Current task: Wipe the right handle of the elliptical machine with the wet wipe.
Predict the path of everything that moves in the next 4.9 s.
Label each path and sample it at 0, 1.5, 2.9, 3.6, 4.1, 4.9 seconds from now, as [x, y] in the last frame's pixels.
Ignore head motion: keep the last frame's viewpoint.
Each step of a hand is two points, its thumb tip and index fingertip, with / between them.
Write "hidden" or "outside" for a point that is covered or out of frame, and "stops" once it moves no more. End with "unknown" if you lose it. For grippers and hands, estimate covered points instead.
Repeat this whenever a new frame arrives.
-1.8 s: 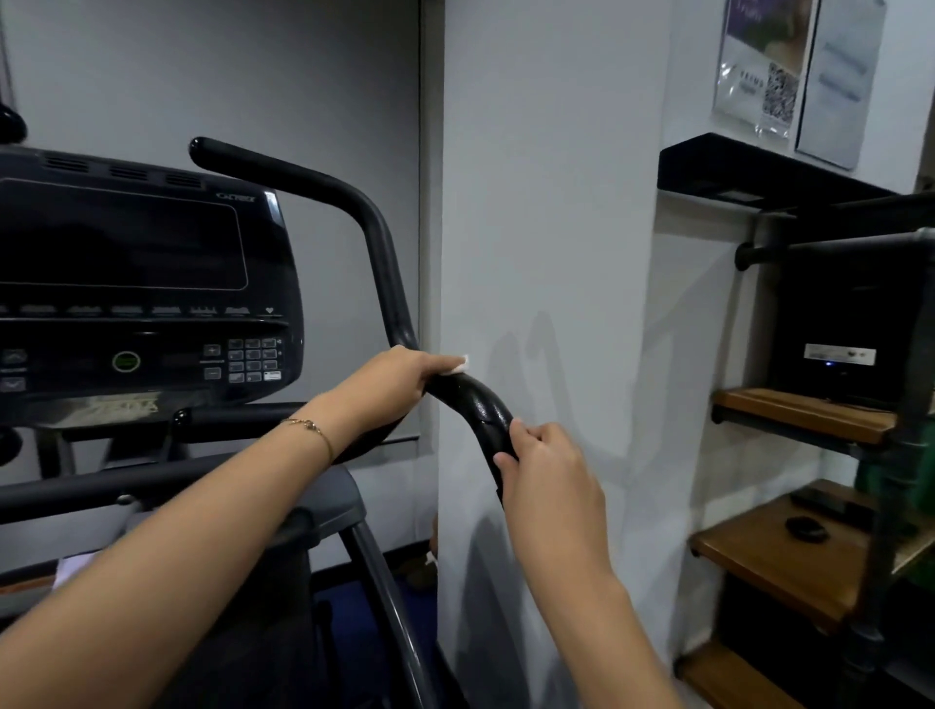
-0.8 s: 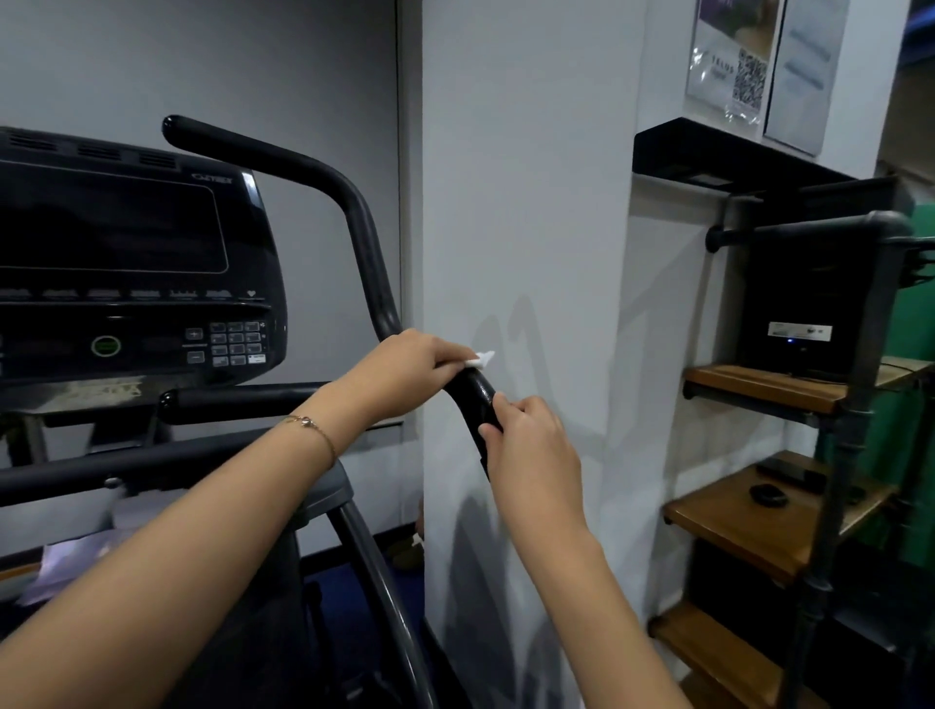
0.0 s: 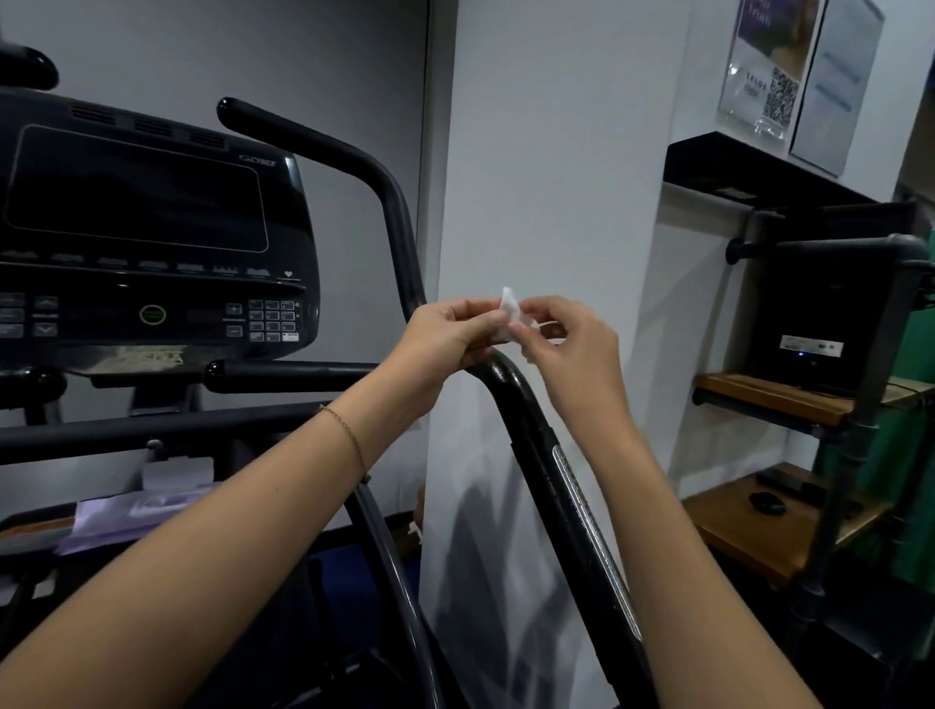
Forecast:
white wet wipe: [510, 311] [504, 390] [468, 387] [478, 398] [477, 397] [508, 383]
left hand: [505, 316]/[511, 311] [319, 378]/[304, 359] [315, 380]/[301, 365] [314, 381]/[301, 365] [315, 380]/[301, 367] [457, 347]/[488, 338]
right hand: [512, 315]/[514, 304] [515, 377]/[520, 388] [466, 379]/[465, 373] [466, 383]/[484, 385] [471, 383]/[490, 385] [505, 380]/[503, 379]

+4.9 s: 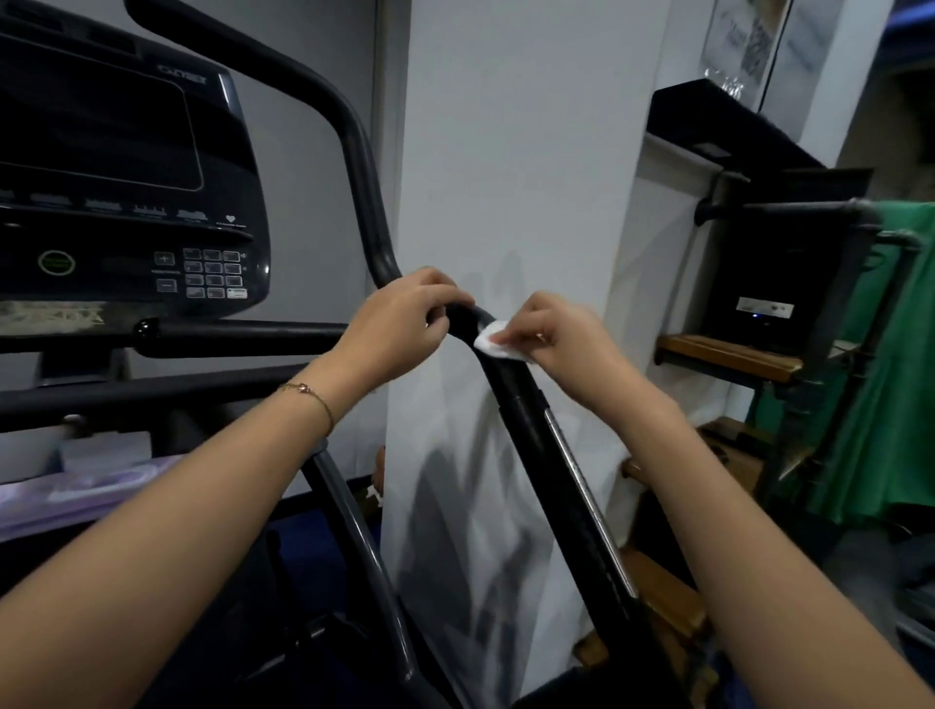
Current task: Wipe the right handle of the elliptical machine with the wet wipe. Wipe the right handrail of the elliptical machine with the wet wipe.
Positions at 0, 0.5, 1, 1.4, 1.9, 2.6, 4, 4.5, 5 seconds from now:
white wet wipe: [495, 342] [517, 386] [518, 415] [504, 410] [514, 439] [582, 559] [528, 472] [611, 637] [561, 417]
left hand: [439, 304]/[472, 294] [448, 304]/[473, 297] [454, 305]/[471, 297] [447, 309]/[471, 299] [439, 471]/[453, 431] [599, 617]/[593, 569] [535, 501]/[524, 460] [571, 654]/[618, 624] [528, 379]/[489, 351]
right hand: [494, 340]/[489, 339] [520, 388]/[501, 385] [516, 417]/[502, 415] [502, 402]/[486, 397] [527, 433]/[503, 429] [622, 560]/[579, 572] outside/[620, 613] [708, 638]/[667, 563] [578, 423]/[561, 409]

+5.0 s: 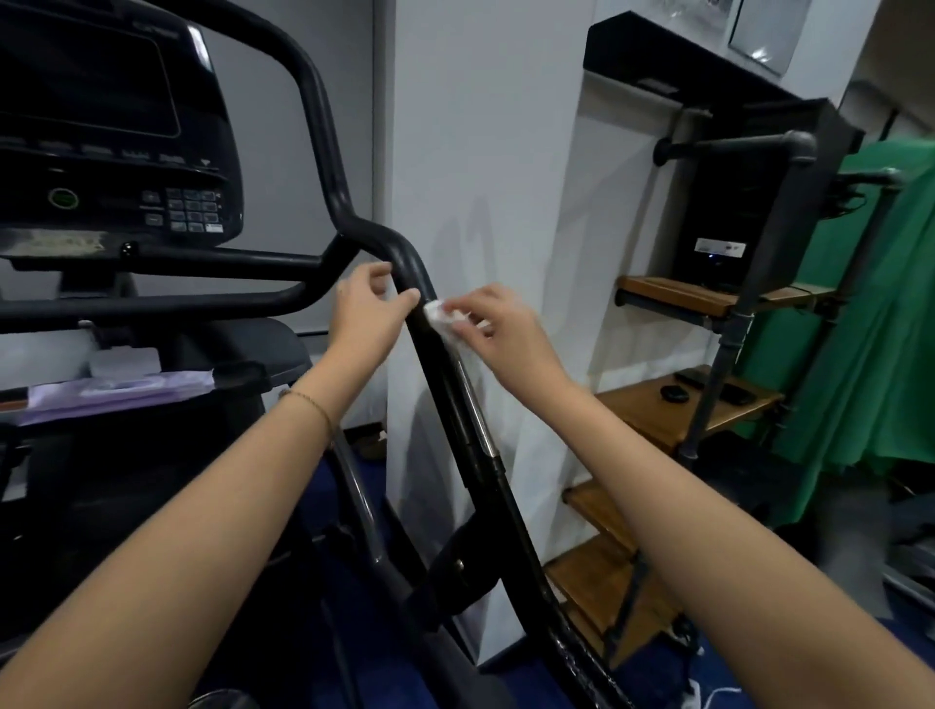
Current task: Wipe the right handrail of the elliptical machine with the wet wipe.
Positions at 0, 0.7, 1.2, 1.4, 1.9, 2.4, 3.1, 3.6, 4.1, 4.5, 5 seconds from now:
white wet wipe: [441, 317] [482, 479] [449, 352] [488, 460] [442, 325] [510, 365] [516, 357] [456, 383] [476, 451] [499, 512] [479, 501]
left hand: [417, 287]/[392, 266] [434, 319]/[424, 322] [426, 315]/[424, 323] [426, 315]/[422, 321] [426, 316]/[428, 321] [425, 318]/[424, 325] [425, 317]/[422, 323] [423, 317]/[422, 320] [423, 317]/[422, 323] [476, 427]/[463, 423] [488, 448]/[473, 450]
right hand: [453, 322]/[444, 311] [512, 500]/[470, 489] [467, 364]/[447, 347] [513, 466]/[479, 447] [453, 334]/[437, 319] [519, 361]/[507, 345] [528, 363]/[511, 343] [468, 387]/[448, 376] [505, 454]/[463, 451] [513, 520]/[485, 507] [490, 509]/[476, 499]

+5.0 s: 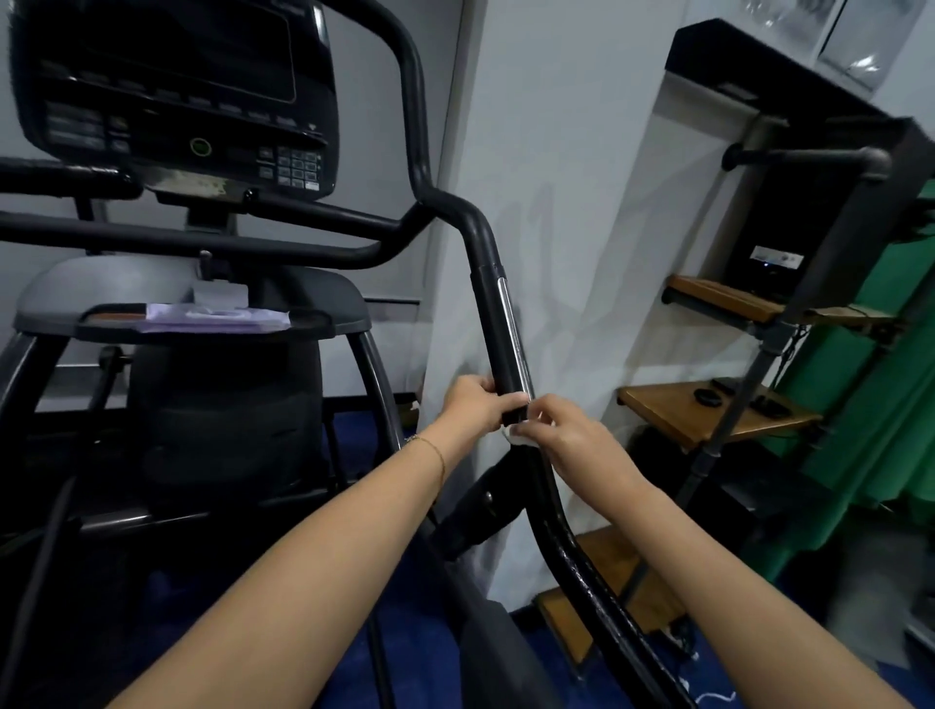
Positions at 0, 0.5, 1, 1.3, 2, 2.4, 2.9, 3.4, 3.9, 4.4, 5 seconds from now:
white wet wipe: [517, 434] [531, 468] [541, 477] [548, 518] [554, 521] [557, 522] [578, 555] [580, 575] [592, 592] [604, 615] [632, 647]
left hand: [529, 397]/[516, 397] [527, 397]/[513, 397] [528, 396]/[514, 397] [522, 395]/[476, 360] [515, 408]/[524, 373] [520, 410]/[524, 381] [516, 408]/[527, 377] [539, 440]/[520, 384] [541, 456]/[519, 390] [531, 458]/[518, 389] [555, 464]/[519, 407]
right hand: [527, 440]/[514, 435] [562, 507]/[532, 474] [551, 482]/[541, 474] [556, 528]/[544, 521] unknown

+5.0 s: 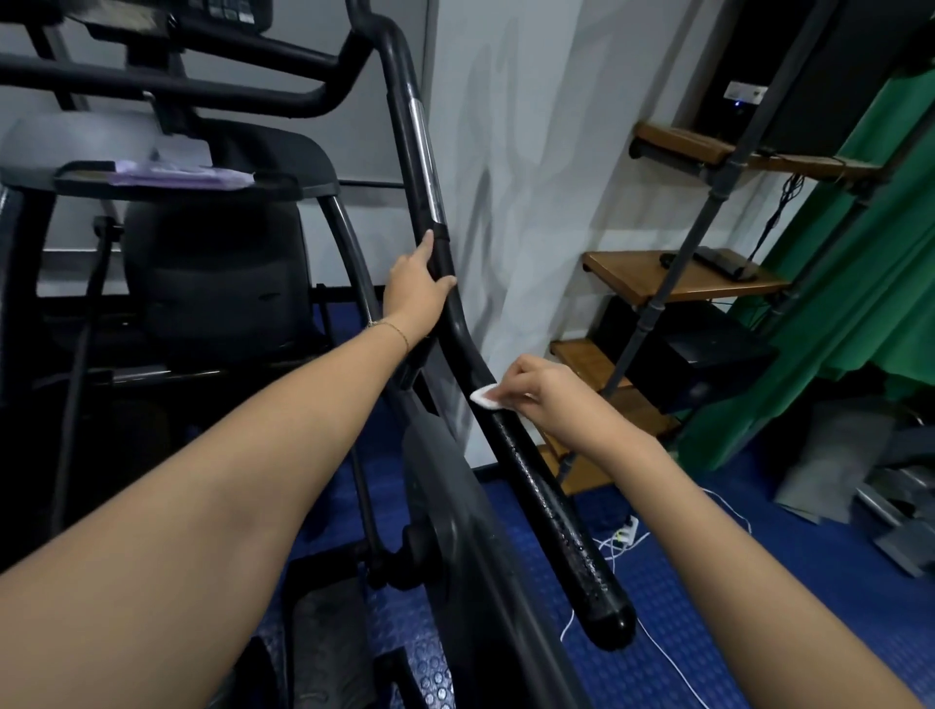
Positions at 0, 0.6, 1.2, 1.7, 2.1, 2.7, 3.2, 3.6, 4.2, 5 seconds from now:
white wet wipe: [485, 396] [511, 439] [507, 439] [515, 457] [507, 448] [532, 500] [541, 505] [560, 536] [576, 592] [469, 388]
left hand: [453, 273]/[425, 224] [463, 352]/[447, 352] [470, 359]/[451, 350] [474, 364]/[461, 361] [494, 390]/[477, 377] [494, 393]/[467, 375] [494, 393]/[462, 374] [494, 392]/[459, 371] [492, 393]/[460, 373] [468, 405]/[478, 403]
right hand: [493, 399]/[485, 394] [516, 440]/[502, 430] [515, 438]/[504, 433] [518, 454]/[510, 448] [515, 445]/[506, 441] [525, 500]/[531, 491] [543, 495]/[524, 486] [558, 527]/[547, 521] [566, 594]/[556, 572] [527, 486]/[525, 443]

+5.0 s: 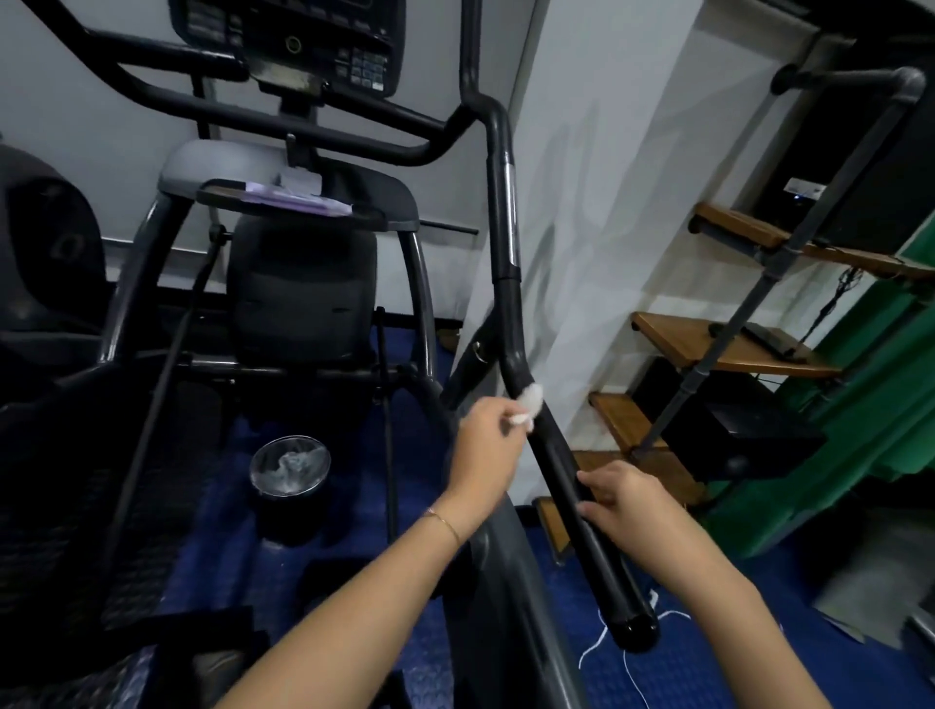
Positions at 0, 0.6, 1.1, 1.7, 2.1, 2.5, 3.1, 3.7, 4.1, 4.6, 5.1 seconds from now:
white wet wipe: [527, 405] [543, 437] [527, 393] [497, 337] [509, 386] [547, 473] [599, 416] [583, 490] [574, 461] [590, 505] [558, 415]
left hand: [525, 420]/[534, 420] [534, 458]/[548, 426] [528, 405]/[531, 392] [499, 344]/[506, 371] [513, 400]/[510, 422] [552, 483]/[555, 519] [593, 412]/[616, 395] [550, 417]/[517, 384] [552, 403]/[515, 376] [525, 380]/[515, 375] [520, 378]/[511, 378]
right hand: [568, 499]/[569, 463] [565, 484]/[562, 446] [551, 484]/[553, 434] [552, 478]/[554, 434] [553, 487]/[557, 448] [586, 481]/[577, 488] [603, 435]/[607, 417] [576, 487]/[571, 473] [576, 451]/[581, 486] [591, 508]/[579, 508] [556, 416]/[549, 436]

